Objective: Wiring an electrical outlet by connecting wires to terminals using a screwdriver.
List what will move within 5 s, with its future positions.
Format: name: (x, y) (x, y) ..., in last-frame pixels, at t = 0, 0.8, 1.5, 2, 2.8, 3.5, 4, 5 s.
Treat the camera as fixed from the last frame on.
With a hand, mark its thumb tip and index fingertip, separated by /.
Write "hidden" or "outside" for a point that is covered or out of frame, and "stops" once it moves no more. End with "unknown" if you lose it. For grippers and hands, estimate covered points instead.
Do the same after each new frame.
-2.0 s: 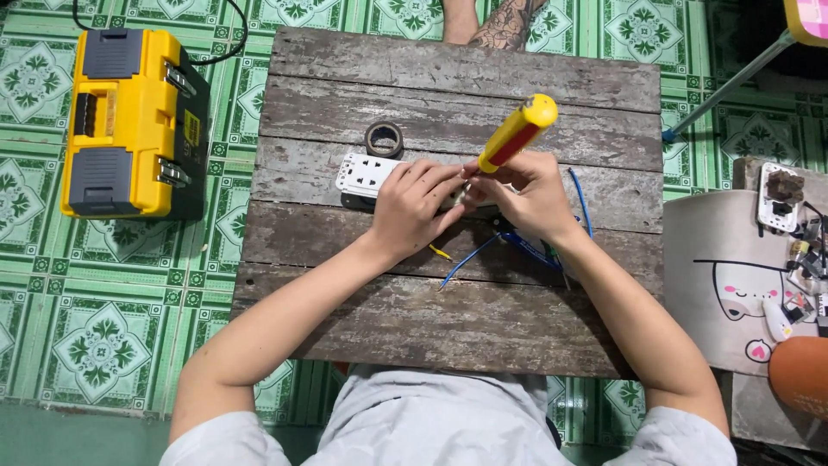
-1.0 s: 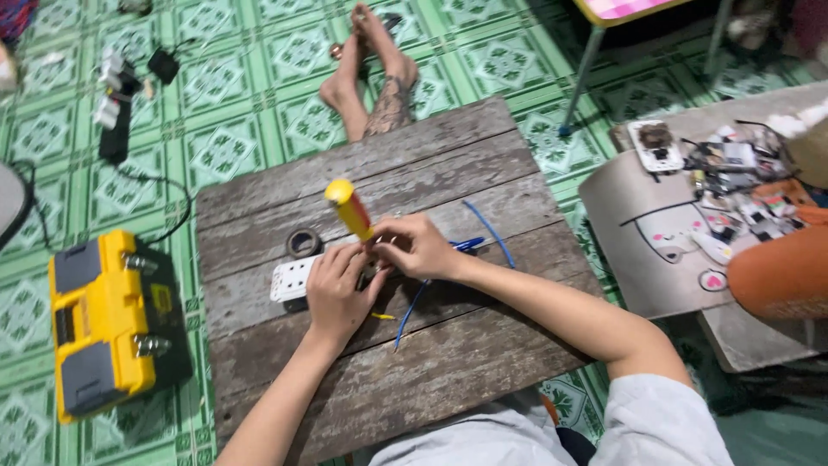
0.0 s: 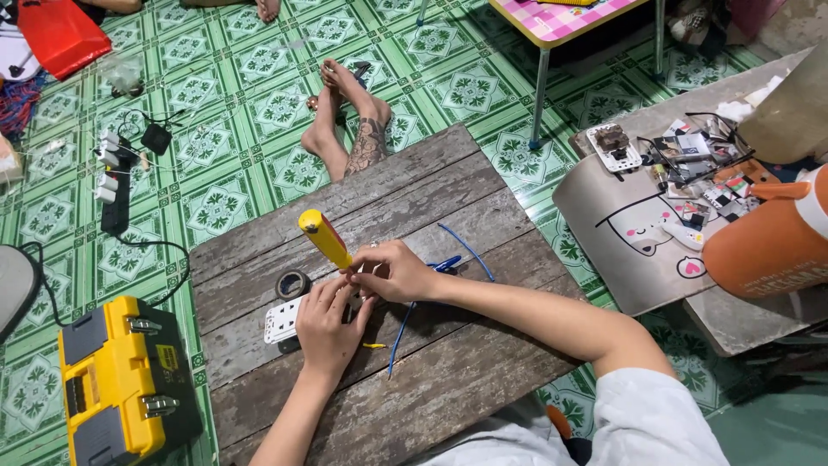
yellow and red screwdriver: (330, 246) (328, 252) (344, 246) (368, 245) (363, 243) (341, 243) (334, 245) (330, 249)
right hand: (354, 276)/(347, 276) (354, 278)/(351, 274) (354, 282)/(349, 283) (369, 278)/(367, 275) (355, 288)/(355, 284) (347, 283)/(350, 283) stops

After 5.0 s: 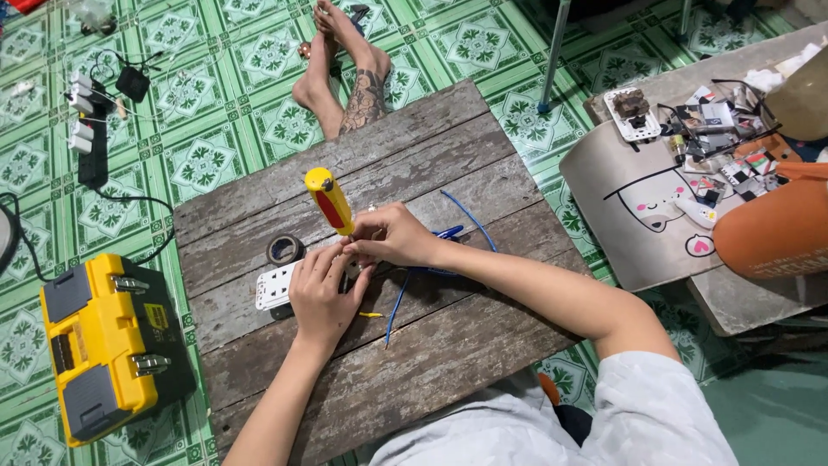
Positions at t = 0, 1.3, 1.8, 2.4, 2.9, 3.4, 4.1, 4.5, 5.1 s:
yellow and red screwdriver: (334, 208) (332, 211) (325, 212) (335, 212) (325, 229) (318, 226) (345, 217) (355, 206) (354, 206)

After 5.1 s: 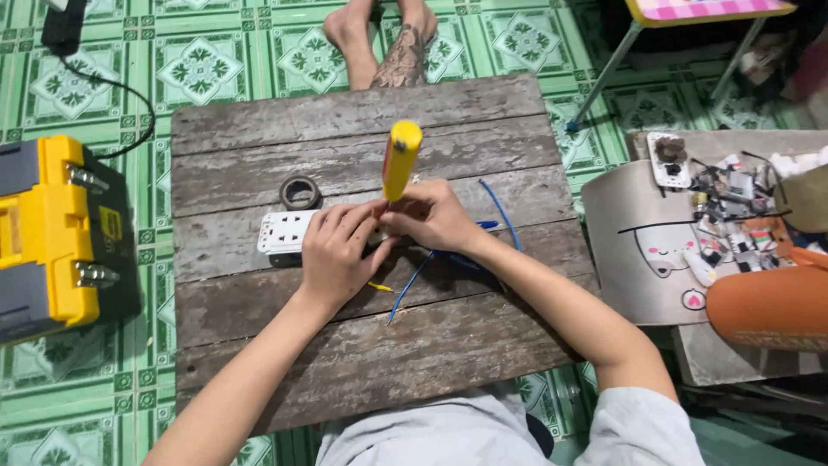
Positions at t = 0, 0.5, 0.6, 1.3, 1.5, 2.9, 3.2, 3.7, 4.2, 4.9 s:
yellow and red screwdriver: (399, 168) (407, 156) (410, 160) (478, 148) (464, 179) (503, 147) (497, 178) (515, 186) (502, 176) (505, 185)
white outlet plate: (294, 232) (289, 231) (291, 231) (293, 234) (294, 231) (354, 227) (365, 222) (372, 240) (378, 234) (378, 232)
cream outlet with black back box: hidden hidden hidden (402, 214) (403, 207) (429, 176) (430, 162) (452, 207) (445, 203) (445, 203)
small green screwdriver: hidden hidden hidden (482, 253) (482, 253) (482, 253) (482, 253) (482, 253) (482, 253) (496, 264)
left hand: (393, 231)/(380, 217) (390, 231)/(376, 210) (389, 231)/(376, 210) (399, 239)/(381, 187) (395, 230)/(380, 191) (322, 203)/(333, 210) (373, 246)/(350, 207) (359, 264)/(362, 200) (385, 255)/(387, 208) (384, 251)/(389, 210)
right hand: (380, 219)/(380, 215) (382, 216)/(382, 209) (383, 215)/(384, 210) (508, 204)/(504, 196) (504, 212)/(501, 199) (489, 176)/(528, 104) (474, 197)/(498, 139) (494, 193)/(508, 152) (499, 192)/(497, 163) (481, 249)/(489, 246)

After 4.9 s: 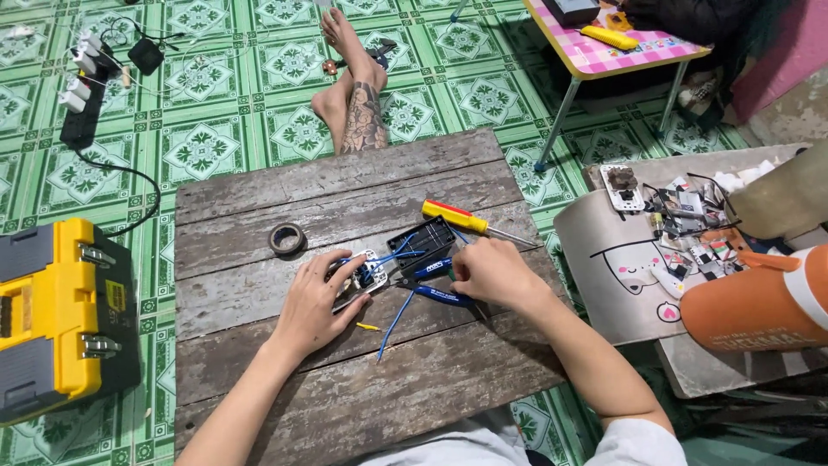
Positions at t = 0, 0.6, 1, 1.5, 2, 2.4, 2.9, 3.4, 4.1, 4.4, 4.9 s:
small green screwdriver: (474, 298) (417, 273) (391, 274) (398, 279) (400, 278) (401, 277) (391, 282) (390, 284) stops
left hand: (366, 294)/(367, 256) (364, 294)/(364, 255) (358, 295)/(362, 262) (363, 288)/(366, 270) (365, 290)/(362, 274) stops
right hand: (458, 285)/(466, 281) (452, 276)/(434, 267) (418, 273)/(402, 264) (412, 281)/(409, 266) (411, 279)/(414, 269) (410, 279)/(408, 267) (402, 281)/(394, 275) (403, 282)/(389, 279) stops

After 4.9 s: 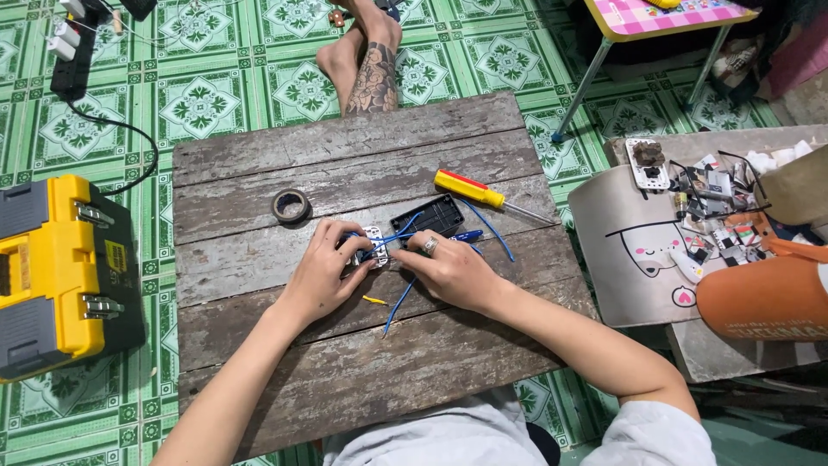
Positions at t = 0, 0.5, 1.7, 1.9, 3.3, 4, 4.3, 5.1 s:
right hand: (411, 258)/(399, 258) (409, 259)/(401, 259) (406, 255)/(400, 253) (406, 254)/(401, 255) (399, 259)/(398, 259) stops

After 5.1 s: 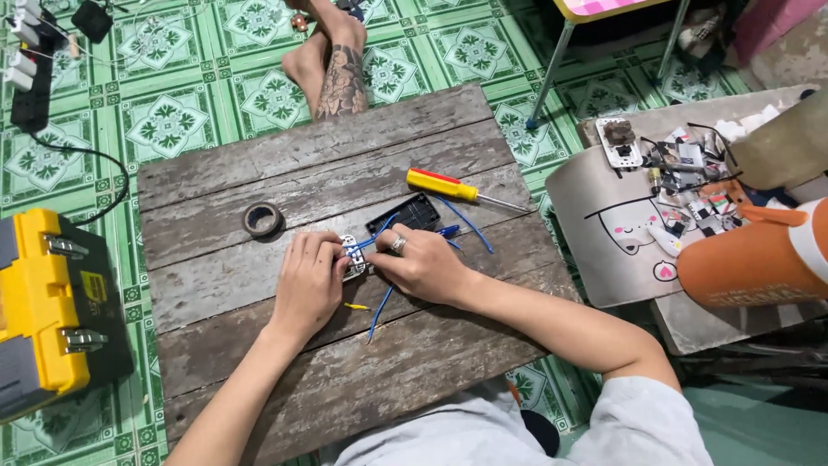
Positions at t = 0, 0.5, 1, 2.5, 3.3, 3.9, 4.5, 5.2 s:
left hand: (352, 254)/(341, 257) (360, 275)/(346, 256) (355, 271)/(351, 256) (341, 265)/(348, 256) (347, 269)/(349, 260) (351, 264)/(352, 259) (346, 269)/(351, 264) (345, 270)/(352, 263)

